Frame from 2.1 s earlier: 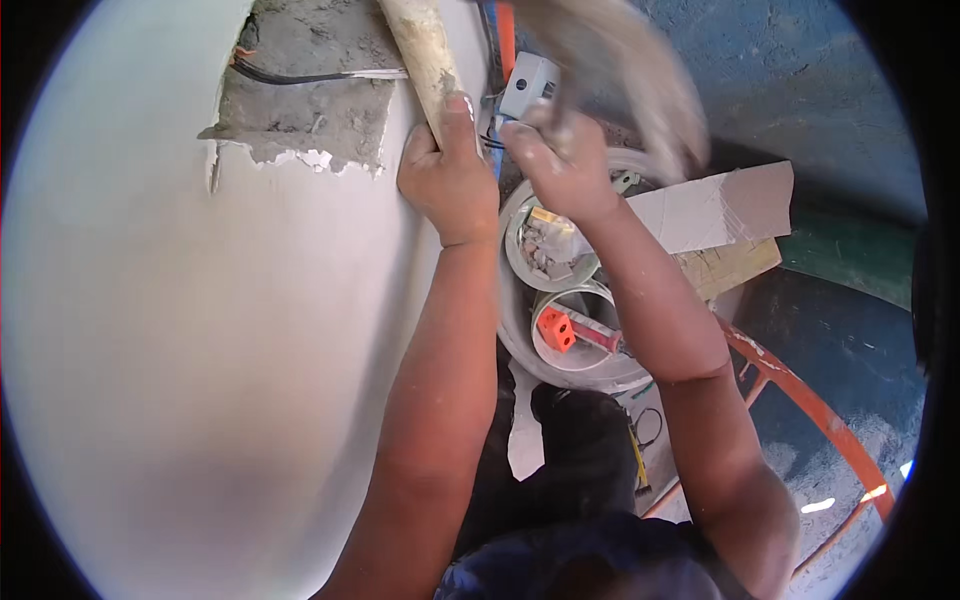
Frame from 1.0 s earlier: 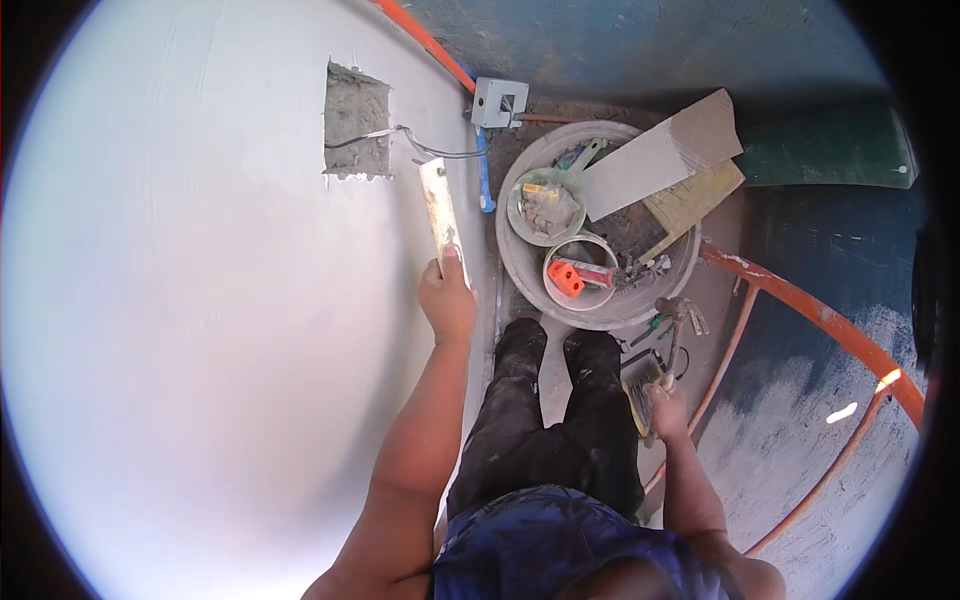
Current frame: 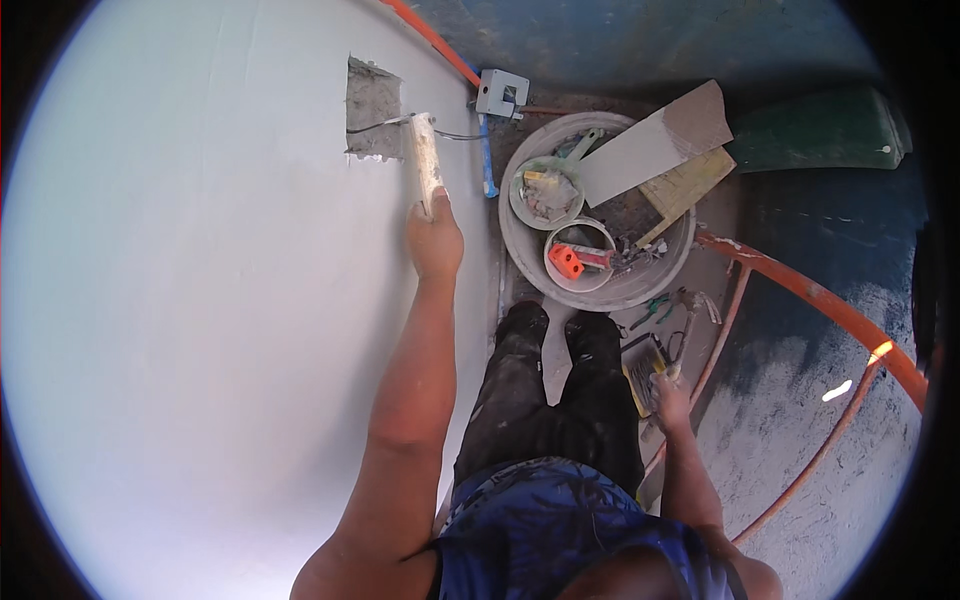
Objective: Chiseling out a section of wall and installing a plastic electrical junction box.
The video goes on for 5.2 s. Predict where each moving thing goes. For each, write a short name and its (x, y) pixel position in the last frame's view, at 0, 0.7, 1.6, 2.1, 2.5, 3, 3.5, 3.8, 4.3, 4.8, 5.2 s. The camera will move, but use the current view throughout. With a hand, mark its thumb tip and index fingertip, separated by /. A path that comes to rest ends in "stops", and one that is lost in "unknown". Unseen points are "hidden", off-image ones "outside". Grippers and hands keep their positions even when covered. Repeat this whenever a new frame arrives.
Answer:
claw hammer: (682, 345) (549, 213) (501, 170) (582, 300) (647, 317) (626, 329) (656, 317) (647, 311) (620, 212) (481, 77) (459, 84)
chisel with white pipe handle: (429, 169) (422, 171) (417, 170) (445, 211) (394, 135) (397, 134) (397, 127) (399, 128) (414, 126) (402, 117) (398, 109)
left hand: (440, 190)/(435, 210) (428, 192)/(433, 217) (423, 187)/(439, 213) (452, 241)/(456, 263) (405, 162)/(404, 176) (410, 152)/(413, 166) (404, 143)/(419, 161) (402, 138)/(425, 148) (411, 133)/(438, 135) (403, 127)/(434, 125) (400, 120)/(424, 113)
right hand: (656, 376)/(658, 377) (520, 263)/(532, 271) (469, 212)/(476, 220) (562, 330)/(571, 335) (619, 333)/(625, 340) (603, 351)/(610, 356) (631, 340)/(636, 345) (624, 343)/(630, 347) (606, 252)/(614, 256) (479, 113)/(476, 106) (457, 115)/(460, 111)

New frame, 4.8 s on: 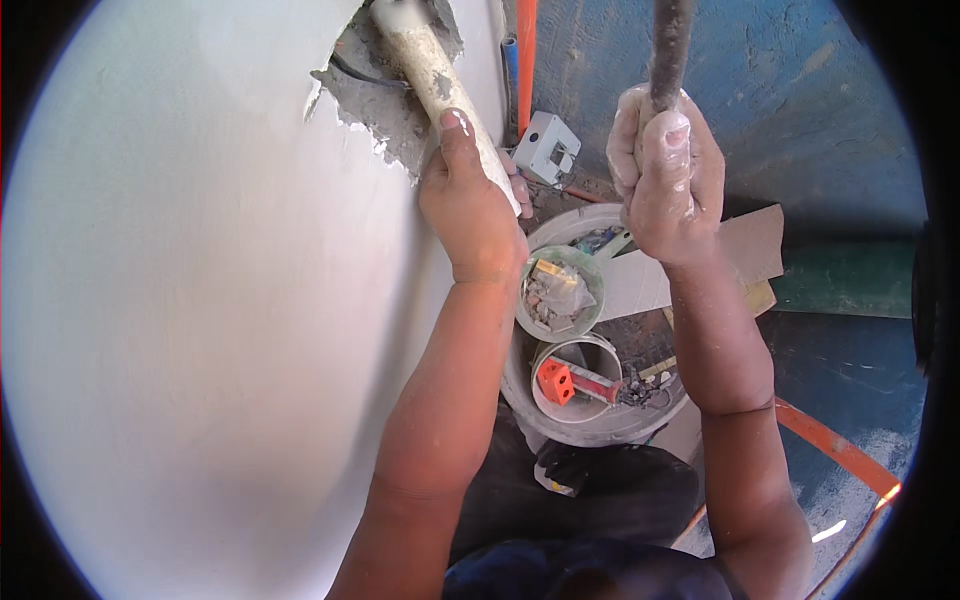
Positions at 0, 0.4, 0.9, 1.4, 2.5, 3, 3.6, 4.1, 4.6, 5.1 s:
claw hammer: (667, 67) (599, 68) (649, 146) (682, 211) (662, 158) (546, 44) (656, 214) (711, 263) (693, 305) (689, 296)
chisel with white pipe handle: (444, 99) (442, 85) (469, 91) (522, 119) (456, 93) (461, 96) (463, 91) (534, 52) (512, 89) (478, 80)
left hand: (441, 115)/(488, 137) (439, 103)/(477, 114) (453, 100)/(499, 104) (536, 138)/(563, 154) (464, 107)/(501, 125) (457, 108)/(502, 126) (476, 111)/(506, 117) (538, 17)/(572, 9) (503, 103)/(536, 118) (460, 89)/(503, 106)
right hand: (647, 127)/(611, 120) (586, 116)/(559, 123) (635, 189)/(612, 221) (672, 242)/(632, 264) (652, 206)/(621, 240) (556, 95)/(555, 130) (649, 247)/(617, 278) (693, 289)/(660, 307) (660, 322)/(656, 337) (652, 319)/(650, 327)

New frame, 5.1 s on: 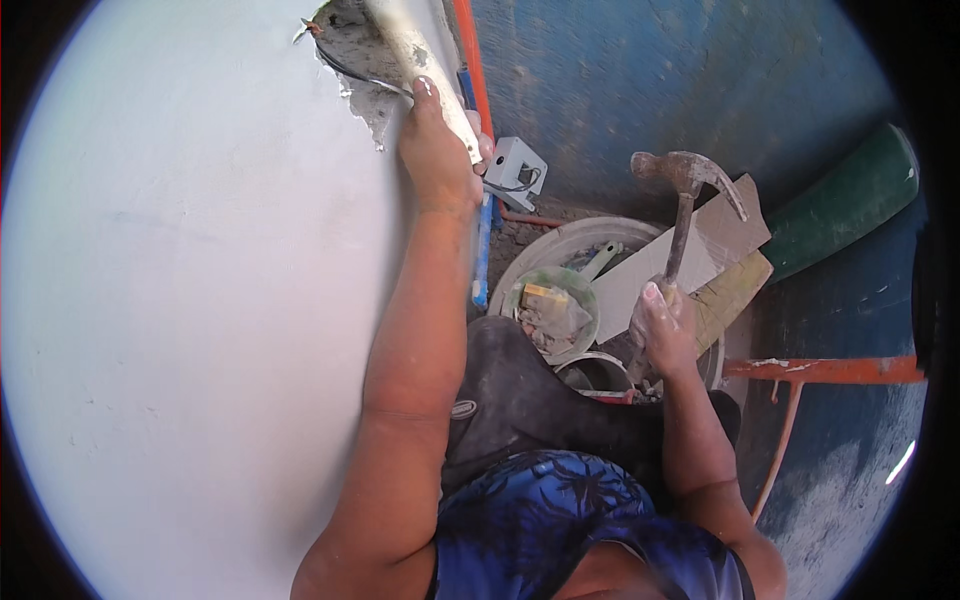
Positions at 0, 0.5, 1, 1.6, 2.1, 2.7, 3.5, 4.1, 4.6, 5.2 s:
claw hammer: (677, 252) (622, 133) (617, 50) (631, 84) (643, 136) (499, 39) (561, 29) (549, 32) (540, 48) (695, 225)
chisel with white pipe handle: (427, 75) (427, 79) (425, 76) (447, 96) (428, 65) (416, 56) (424, 61) (423, 66) (408, 67) (435, 63)
left hand: (412, 80)/(454, 98) (414, 88)/(458, 108) (409, 85)/(455, 106) (435, 106)/(484, 123) (412, 71)/(457, 89) (408, 68)/(456, 87) (416, 75)/(469, 93) (406, 70)/(459, 82) (392, 74)/(433, 88) (422, 72)/(465, 82)
right hand: (645, 286)/(647, 300) (589, 178)/(596, 194) (504, 73)/(514, 89) (575, 126)/(581, 140) (599, 182)/(606, 194) (480, 82)/(496, 95) (533, 57)/(519, 71) (508, 66)/(502, 81) (524, 104)/(543, 114) (649, 258)/(655, 270)

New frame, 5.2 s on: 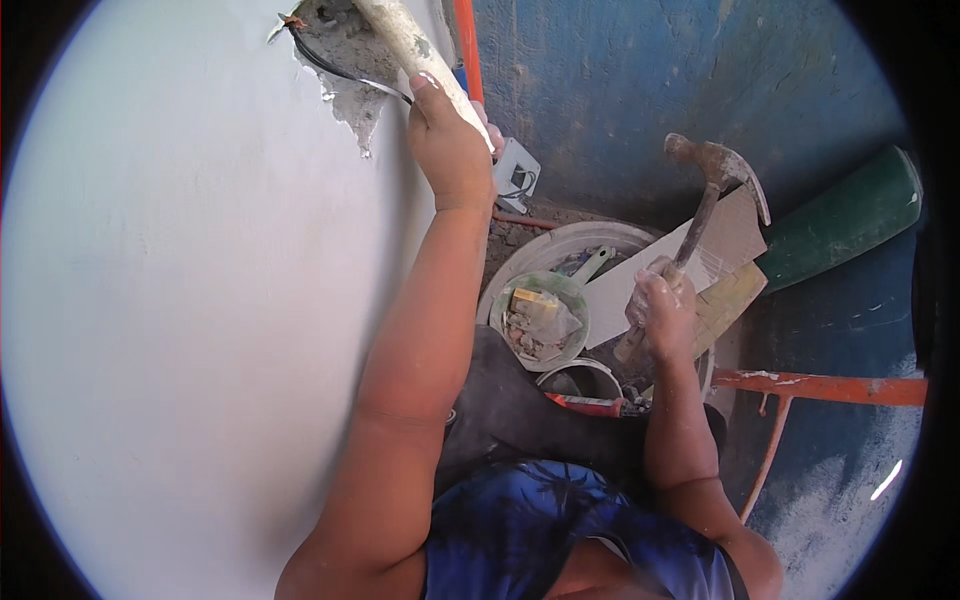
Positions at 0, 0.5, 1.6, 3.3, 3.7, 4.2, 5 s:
claw hammer: (691, 240) (492, 17) (634, 243) (506, 44) (594, 54) (523, 42) (545, 36)
left hand: (412, 73)/(458, 84) (392, 67)/(457, 82) (399, 67)/(433, 85) (392, 74)/(435, 81) (403, 69)/(441, 87) (408, 62)/(447, 80) (407, 62)/(444, 72)
right hand: (642, 272)/(648, 284) (491, 66)/(516, 79) (584, 286)/(588, 296) (473, 79)/(491, 107) (517, 82)/(528, 107) (491, 80)/(501, 93) (481, 70)/(491, 81)

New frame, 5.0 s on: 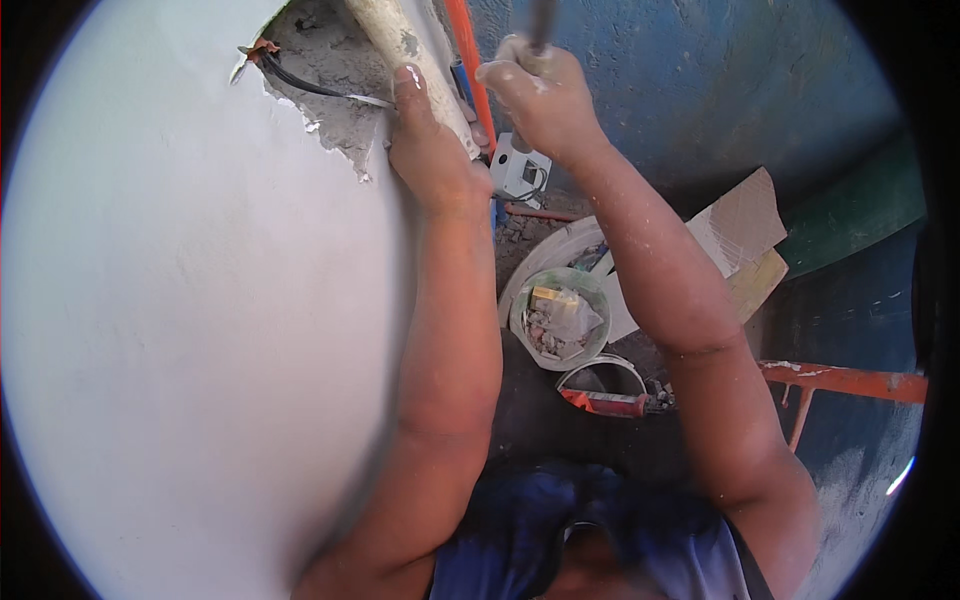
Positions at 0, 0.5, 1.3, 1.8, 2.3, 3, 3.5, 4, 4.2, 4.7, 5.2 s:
claw hammer: (540, 30) (524, 30) (608, 191) (624, 202) (627, 107) (590, 57) (493, 28) (490, 33) (543, 37) (483, 36) (679, 207)
chisel with white pipe handle: (414, 60) (410, 63) (412, 75) (400, 60) (395, 61) (398, 62) (402, 61) (393, 69) (390, 69) (395, 64) (418, 72)
left hand: (393, 74)/(435, 79) (390, 78)/(431, 88) (400, 88)/(442, 109) (386, 72)/(428, 90) (381, 76)/(426, 83) (383, 78)/(433, 79) (375, 84)/(430, 89) (366, 88)/(433, 93) (366, 84)/(432, 91) (367, 85)/(432, 89) (374, 83)/(453, 90)
right hand: (474, 73)/(487, 84) (484, 67)/(495, 80) (560, 238)/(566, 250) (569, 249)/(581, 260) (552, 147)/(564, 165) (478, 86)/(489, 101) (492, 64)/(511, 79) (488, 71)/(505, 77) (490, 70)/(501, 80) (482, 69)/(500, 72) (607, 231)/(615, 244)

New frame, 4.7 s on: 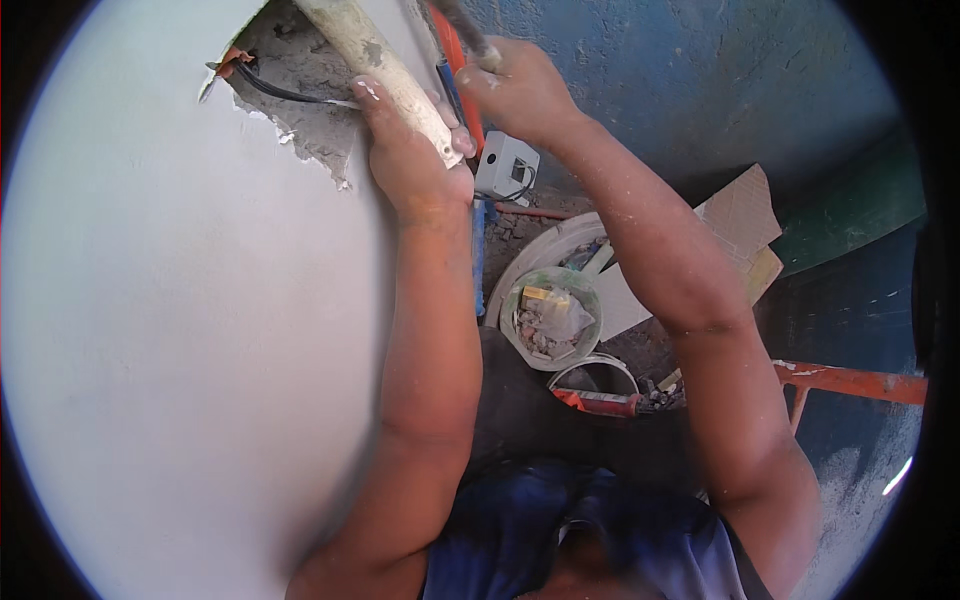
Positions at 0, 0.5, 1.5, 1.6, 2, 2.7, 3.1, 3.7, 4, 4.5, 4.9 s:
claw hammer: (470, 36) (669, 210) (734, 282) (737, 281) (749, 285) (735, 281) (622, 233) (465, 136) (444, 135) (419, 139) (573, 233)
chisel with white pipe handle: (378, 66) (401, 75) (516, 175) (477, 162) (368, 94) (350, 84) (355, 71) (341, 79) (347, 86) (359, 72) (335, 86)
left hand: (350, 89)/(416, 92) (356, 87)/(437, 92) (507, 197)/(524, 220) (478, 193)/(492, 211) (371, 120)/(386, 143) (374, 111)/(374, 131) (369, 130)/(313, 106) (364, 133)/(316, 106) (390, 118)/(348, 104) (381, 113)/(379, 82) (375, 137)/(316, 106)
right hand: (467, 70)/(486, 73) (596, 235)/(604, 248) (681, 293)/(683, 305) (694, 287)/(695, 300) (718, 282)/(715, 299) (701, 285)/(695, 303) (606, 245)/(577, 267) (486, 67)/(464, 102) (472, 66)/(446, 96) (458, 57)/(437, 77) (588, 158)/(575, 193)

